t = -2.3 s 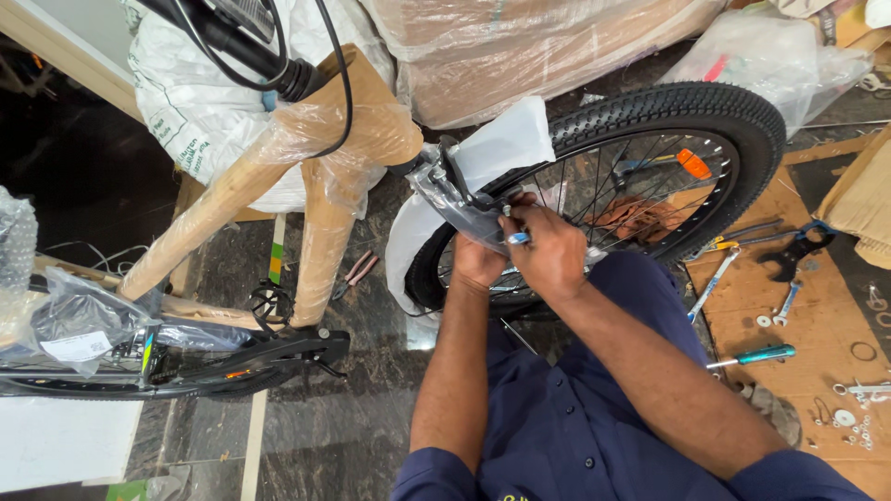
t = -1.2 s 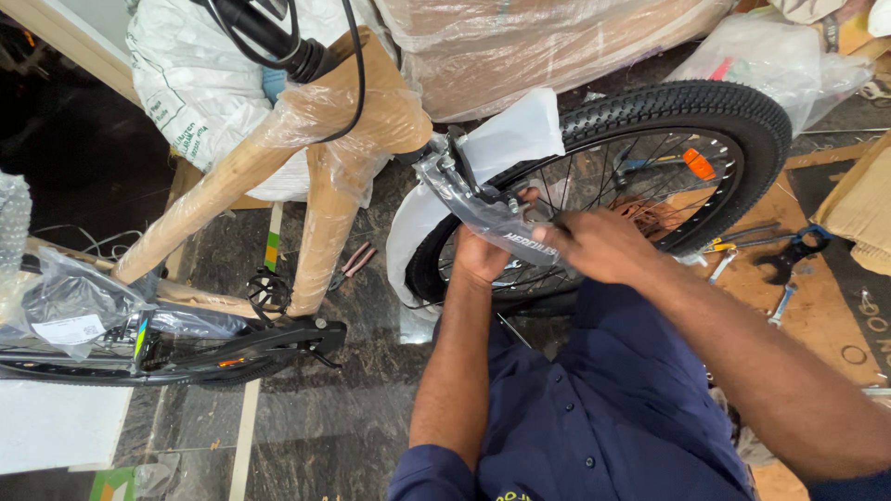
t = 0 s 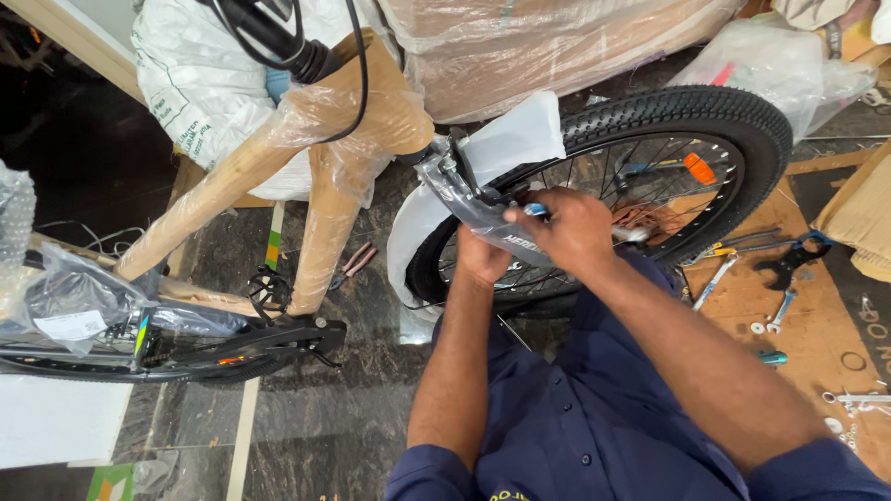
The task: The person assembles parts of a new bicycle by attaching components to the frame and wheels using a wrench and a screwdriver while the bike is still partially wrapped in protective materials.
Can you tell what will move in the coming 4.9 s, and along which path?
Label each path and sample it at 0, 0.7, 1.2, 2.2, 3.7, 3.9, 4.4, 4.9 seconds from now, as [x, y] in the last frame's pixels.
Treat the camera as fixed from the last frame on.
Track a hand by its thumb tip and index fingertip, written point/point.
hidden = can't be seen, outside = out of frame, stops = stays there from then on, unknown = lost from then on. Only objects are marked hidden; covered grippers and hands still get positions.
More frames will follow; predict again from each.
silver ring wrench: [592, 227] [627, 243] [612, 192] [613, 203] [613, 171] [613, 190] [563, 218] [564, 215]
left hand: [485, 204]/[496, 206] [500, 207]/[524, 205] [486, 212]/[497, 213] [490, 208]/[493, 202] [491, 210]/[500, 208] [502, 218]/[501, 211] [484, 209]/[509, 202] [498, 212]/[507, 209]
right hand: [506, 218]/[526, 202] [527, 241]/[562, 225] [521, 223]/[535, 220] [512, 226]/[527, 226] [528, 221]/[538, 218] [515, 224]/[535, 223] [509, 220]/[525, 222] [511, 213]/[537, 220]

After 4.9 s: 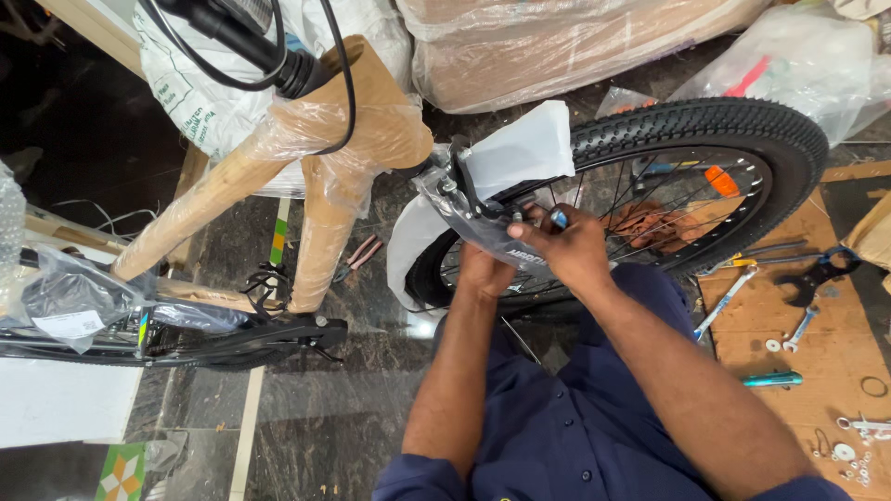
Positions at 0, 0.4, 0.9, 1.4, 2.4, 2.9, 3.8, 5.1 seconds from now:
silver ring wrench: [571, 230] [626, 212] [611, 242] [639, 214] [733, 379] [774, 415] stops
long screwdriver with teal handle: [752, 380] [752, 380] [752, 380] [752, 380] [752, 380] [709, 369] [592, 339] [589, 334]
left hand: [502, 221]/[512, 217] [496, 221]/[504, 220] [491, 224]/[495, 229] [492, 223]/[498, 216] [423, 282]/[416, 271] [522, 242]/[504, 228] [526, 246]/[519, 217] [521, 247]/[513, 221]
right hand: [514, 226]/[542, 233] [525, 241]/[537, 234] [514, 228]/[538, 232] [524, 235]/[537, 234] [719, 392]/[737, 365] [765, 391]/[777, 364] [620, 402]/[622, 364] [622, 418]/[619, 355]

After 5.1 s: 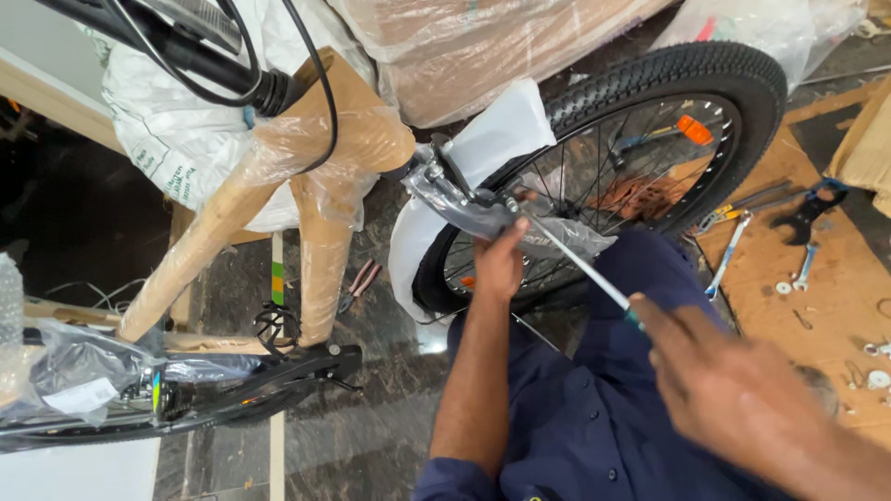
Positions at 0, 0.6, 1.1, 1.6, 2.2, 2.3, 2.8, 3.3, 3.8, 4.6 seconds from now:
long screwdriver with teal handle: [613, 292] [682, 299] [759, 284] [836, 360] [743, 351] [665, 296] [597, 317] [598, 328] [556, 336] [813, 279]
partly wrapped bicycle: [404, 163] [406, 167] [406, 168] [428, 195] [389, 185] [398, 175] [408, 166] stops
left hand: [527, 225]/[514, 203] [513, 204]/[518, 212] [515, 208]/[517, 216] [503, 221]/[503, 223] [491, 233]/[474, 228] [486, 232]/[460, 232] [495, 203]/[408, 166] [496, 206]/[415, 168] [494, 207]/[401, 173] [516, 221]/[511, 215]
right hand: [664, 366]/[646, 306] [731, 374]/[730, 318] [762, 346]/[766, 314] [832, 405]/[854, 377] [741, 316]/[730, 310] [699, 314]/[679, 312] [596, 307]/[582, 347] [583, 300]/[567, 322] [541, 306]/[523, 319] [796, 278]/[795, 291]

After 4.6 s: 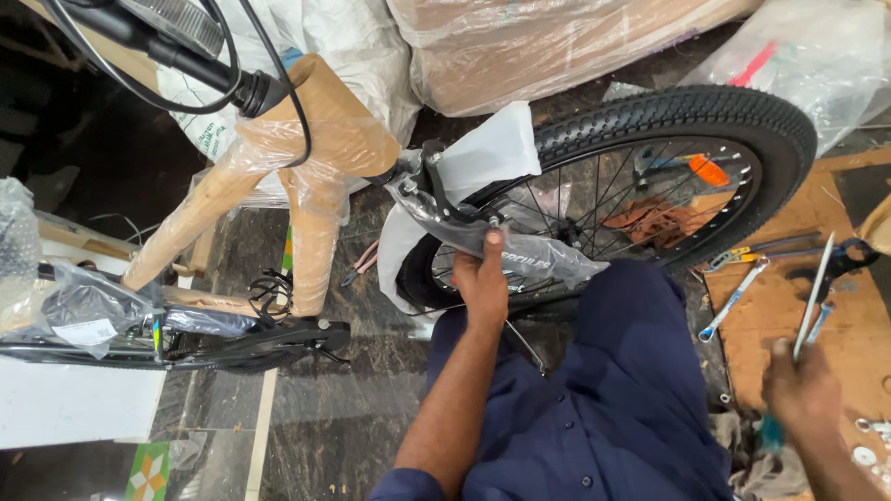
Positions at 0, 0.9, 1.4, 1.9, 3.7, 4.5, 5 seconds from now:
silver ring wrench: hidden hidden hidden [748, 153] hidden [563, 257] [523, 280]
long screwdriver with teal handle: [799, 341] [840, 471] hidden hidden hidden hidden hidden
partly wrapped bicycle: [388, 170] [429, 224] [379, 172] [371, 178] [386, 161] [383, 149] [383, 149]
left hand: [492, 238]/[491, 230] [465, 239]/[450, 232] [262, 275]/[234, 267] [18, 17]/outside unknown
right hand: [776, 338]/[775, 351] [739, 496]/[745, 492] unknown

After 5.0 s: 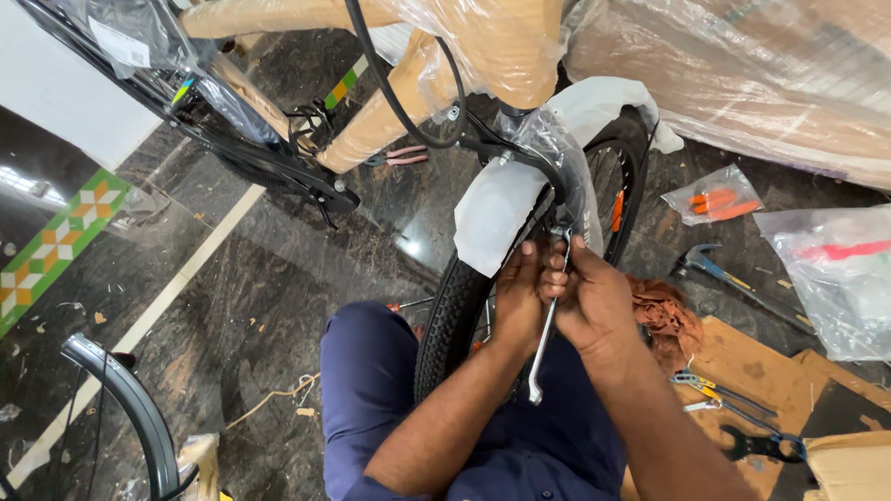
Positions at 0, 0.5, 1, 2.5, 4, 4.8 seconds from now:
silver ring wrench: [548, 320] [622, 260] [603, 254] [608, 248] [603, 230] [596, 232]
left hand: [526, 245]/[555, 247] [527, 246]/[545, 238] [542, 248]/[547, 236] [535, 242]/[548, 236] [534, 255]/[546, 246] [528, 229]/[537, 219]
right hand: [576, 238]/[561, 250] [569, 228]/[582, 242] [559, 233]/[571, 229] [555, 226]/[566, 222] [569, 237]/[584, 194] [562, 241]/[580, 213]

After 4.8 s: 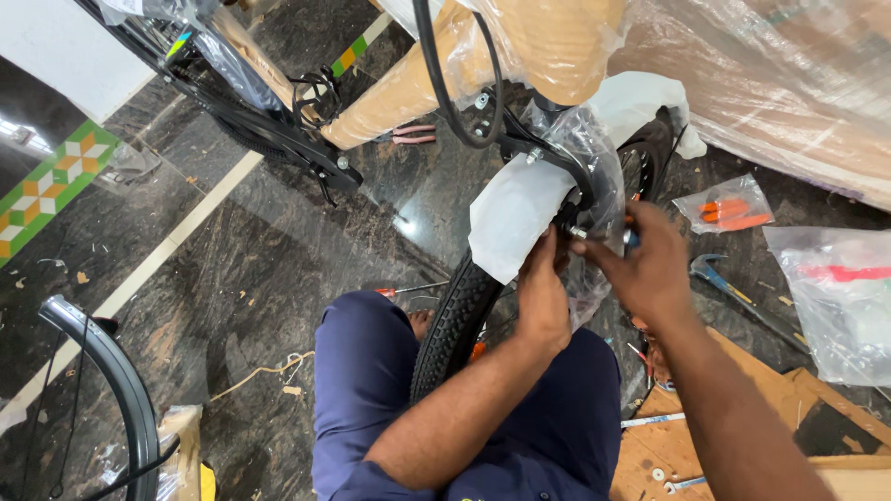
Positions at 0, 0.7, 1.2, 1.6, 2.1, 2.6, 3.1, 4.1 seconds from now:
silver ring wrench: [620, 244] [586, 314] [611, 257] [622, 259] [622, 261] [622, 258] [617, 261] [615, 275]
left hand: [546, 233]/[555, 221] [552, 218]/[576, 239] [549, 223]/[565, 211] [548, 223]/[560, 210] [535, 240]/[560, 223] [549, 232]/[559, 220] [555, 228]/[567, 230] [553, 225]/[569, 229]
right hand: [581, 249]/[604, 221] [606, 244]/[586, 257] [595, 241]/[585, 254] [581, 239]/[593, 228] [587, 256]/[602, 242] [603, 260]/[604, 251] [606, 245]/[589, 257] [605, 241]/[589, 255]

